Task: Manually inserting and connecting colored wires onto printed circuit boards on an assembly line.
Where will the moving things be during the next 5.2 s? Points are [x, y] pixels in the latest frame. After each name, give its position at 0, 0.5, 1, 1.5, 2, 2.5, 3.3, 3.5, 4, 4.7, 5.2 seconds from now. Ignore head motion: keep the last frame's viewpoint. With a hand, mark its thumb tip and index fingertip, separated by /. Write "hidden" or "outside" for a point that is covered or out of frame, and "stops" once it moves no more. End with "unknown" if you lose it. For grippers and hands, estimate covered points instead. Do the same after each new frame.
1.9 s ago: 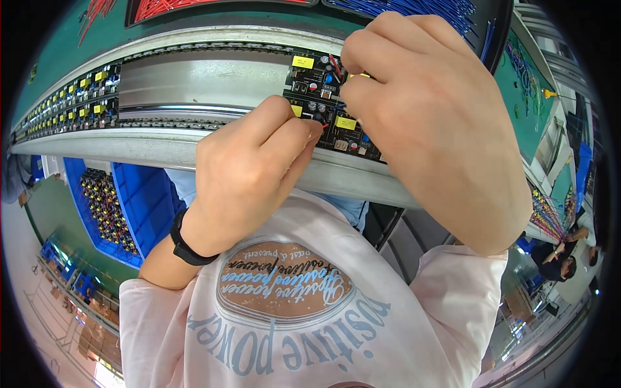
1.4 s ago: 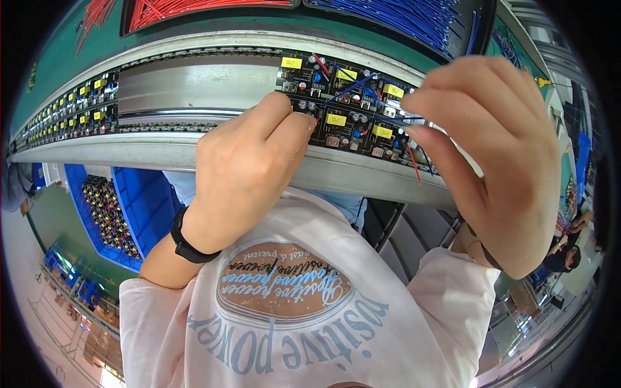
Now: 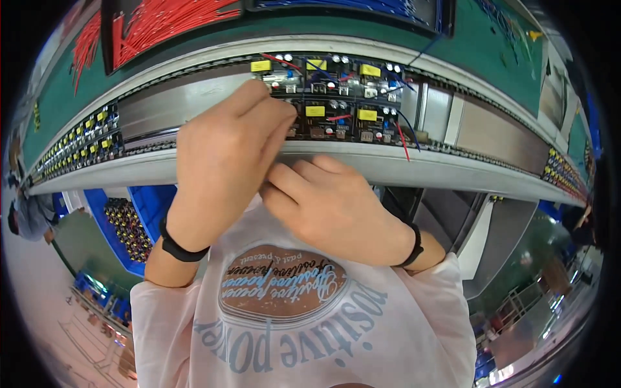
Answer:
black circuit board panel: [328, 99] [328, 99] [328, 99] [333, 102] [488, 134] [561, 171] hidden hidden hidden hidden hidden
black circuit board panel: [100, 136] [100, 136] [100, 136] [100, 136] [111, 138] [135, 126] [183, 115] stops
short blue wire: hidden hidden hidden hidden hidden hidden hidden hidden [223, 55] [227, 65] [234, 60]
short red wire: hidden hidden hidden hidden hidden hidden hidden hidden hidden [150, 63] [195, 91]
left hand: [282, 122]/[286, 113] [276, 121]/[284, 110] [279, 122]/[289, 111] [192, 116]/[185, 86] [107, 156]/[88, 146] [126, 155]/[104, 138] [159, 40]/[154, 27] [180, 14]/[177, 6] outside [148, 73]/[146, 60] [195, 104]/[192, 92]
right hand: [292, 210]/[277, 192] [279, 202]/[265, 183] [278, 198]/[265, 182] [299, 163]/[277, 143] [449, 150]/[450, 143] [466, 89]/[467, 74] outside outside [255, 47]/[235, 43] [254, 63]/[237, 55] [230, 28]/[213, 16]

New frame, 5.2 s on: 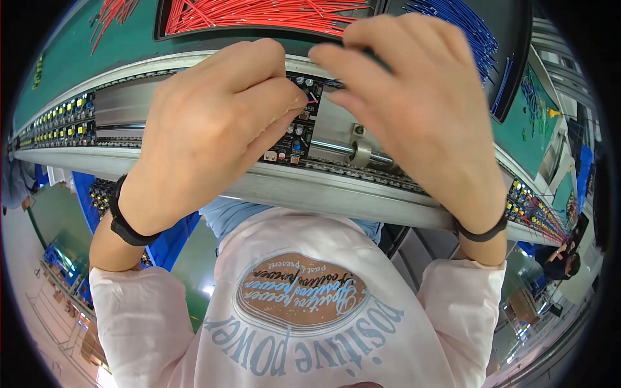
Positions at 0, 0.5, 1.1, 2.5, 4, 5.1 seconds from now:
short blue wire: [351, 78] [368, 73] stops
short red wire: [309, 102] [316, 98] [309, 97] [346, 116] stops
short blue wire: hidden hidden hidden [363, 107] hidden [354, 139]
left hand: [281, 109]/[292, 98] [286, 102]/[294, 95] [279, 103]/[291, 92] [284, 20]/[290, 7] [285, 162]/[301, 153] [299, 156]/[308, 149]
right hand: [382, 58]/[374, 35] [459, 47]/[468, 42] [470, 42]/[476, 40] [401, 114]/[400, 98] [348, 144]/[350, 140] [378, 137]/[371, 127]

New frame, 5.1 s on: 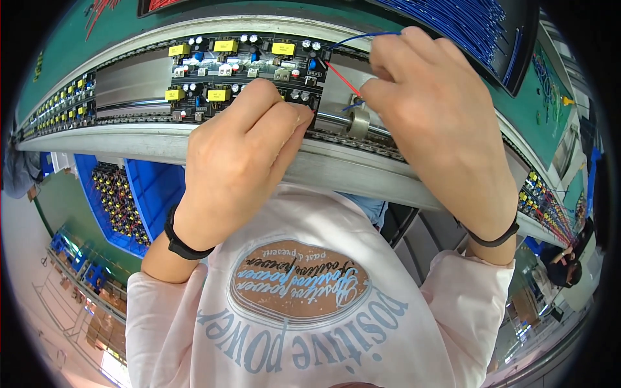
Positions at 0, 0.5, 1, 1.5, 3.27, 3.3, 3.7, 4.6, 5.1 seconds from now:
black circuit board panel: [247, 81] [247, 81] [247, 81] [247, 81] [247, 81] [247, 81] [247, 81] [247, 81] [277, 82]
short blue wire: [353, 105] [412, 79] [375, 85] [362, 90] [339, 100] [339, 100] [361, 107] [414, 127] [414, 127]
short red wire: [312, 113] [314, 114] [316, 115] [318, 116] [307, 132] [307, 132] [312, 129] [314, 126] [373, 144]
left hand: [294, 125]/[302, 115] [292, 131]/[302, 118] [309, 121]/[313, 113] [298, 131]/[299, 116] [304, 139]/[311, 126] [304, 139]/[311, 125] [311, 134]/[315, 119] [290, 138]/[296, 104] [184, 84]/[168, 78]
right hand: [380, 103]/[372, 91] [412, 90]/[399, 78] [383, 93]/[368, 85] [373, 96]/[358, 87] [372, 121]/[379, 115] [372, 121]/[379, 116] [367, 121]/[377, 116] [413, 127]/[387, 74] [439, 5]/outside

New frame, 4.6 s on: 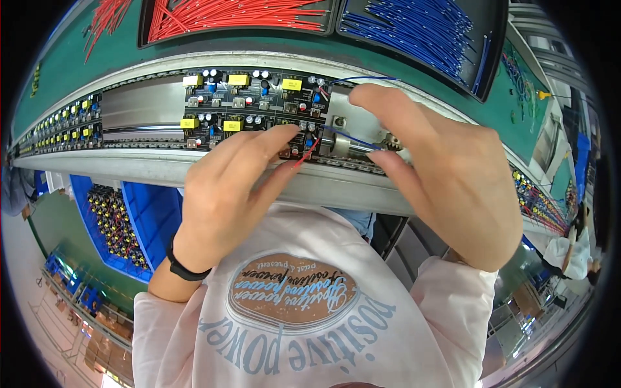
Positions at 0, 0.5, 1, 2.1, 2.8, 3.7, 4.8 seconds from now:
black circuit board panel: [256, 113] [273, 112] [305, 114] stops
short red wire: [308, 152] [360, 167] stops
short blue wire: hidden hidden hidden [344, 73] hidden [371, 59] [371, 59]
short red wire: hidden hidden hidden hidden [302, 66] [324, 96] [328, 81]
left hand: [287, 164]/[292, 134] [191, 112]/[176, 106] [234, 57]/[225, 42] outside [273, 69]/[278, 51] [301, 97]/[305, 89] [303, 5]/outside
right hand: [393, 150]/[369, 106] [418, 34]/[416, 26] [426, 29]/[426, 21] [365, 66]/[360, 56] [385, 67]/[380, 53] [452, 38]/[459, 36] [435, 88]/[443, 74]

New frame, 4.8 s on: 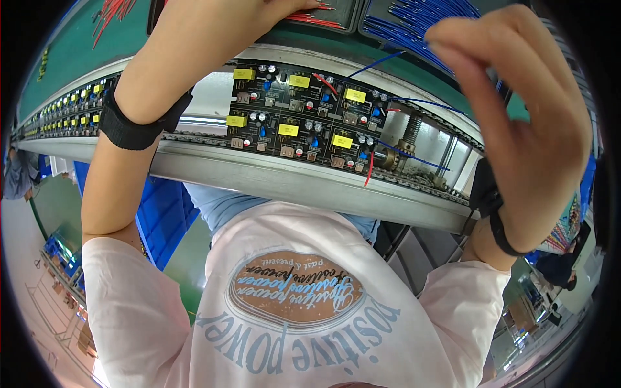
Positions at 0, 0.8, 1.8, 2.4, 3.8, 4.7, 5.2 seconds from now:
short blue wire: hidden hidden hidden hidden [340, 175] [328, 146] [324, 136]
short red wire: hidden [259, 95] [325, 140] [327, 139] hidden [323, 141] [323, 141]
left hand: [301, 3]/outside [237, 104]/[248, 87] [307, 155]/[308, 151] [304, 155]/[310, 148] [309, 189]/[305, 169] [298, 158]/[303, 153] [296, 157]/[300, 149]
right hand: [432, 87]/[440, 73] [361, 143]/[360, 126] [378, 95]/[384, 79] [455, 38]/[464, 33] [384, 167]/[376, 138] [442, 113]/[444, 95] [456, 108]/[460, 94]

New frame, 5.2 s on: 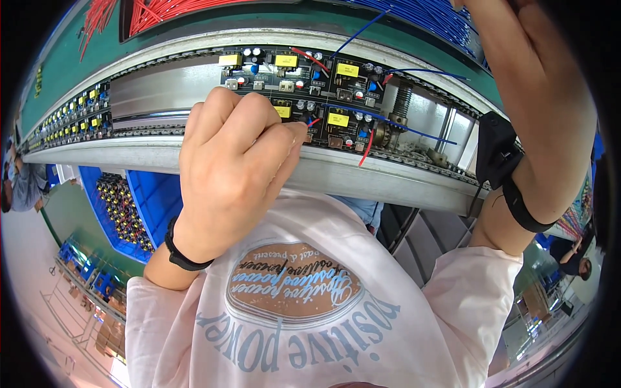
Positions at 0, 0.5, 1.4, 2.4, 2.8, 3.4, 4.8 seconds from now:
black circuit board panel: [299, 95] [301, 94] [320, 101] stops
short blue wire: [312, 118] [358, 112] [378, 118] stops
short blue wire: hidden hidden [330, 36] [312, 56] [307, 43] [298, 25] [298, 25]
short red wire: hidden hidden hidden [264, 62] [291, 74] hidden [284, 77]
left hand: [289, 143]/[291, 134] [302, 141]/[316, 116] outside [237, 72]/[248, 51] [274, 78]/[275, 70] [275, 81]/[277, 71] outside
right hand: [460, 85]/[463, 69] [454, 70]/[458, 54] [359, 35]/[349, 18] [335, 64]/[337, 52] [349, 43]/[355, 29] outside unknown

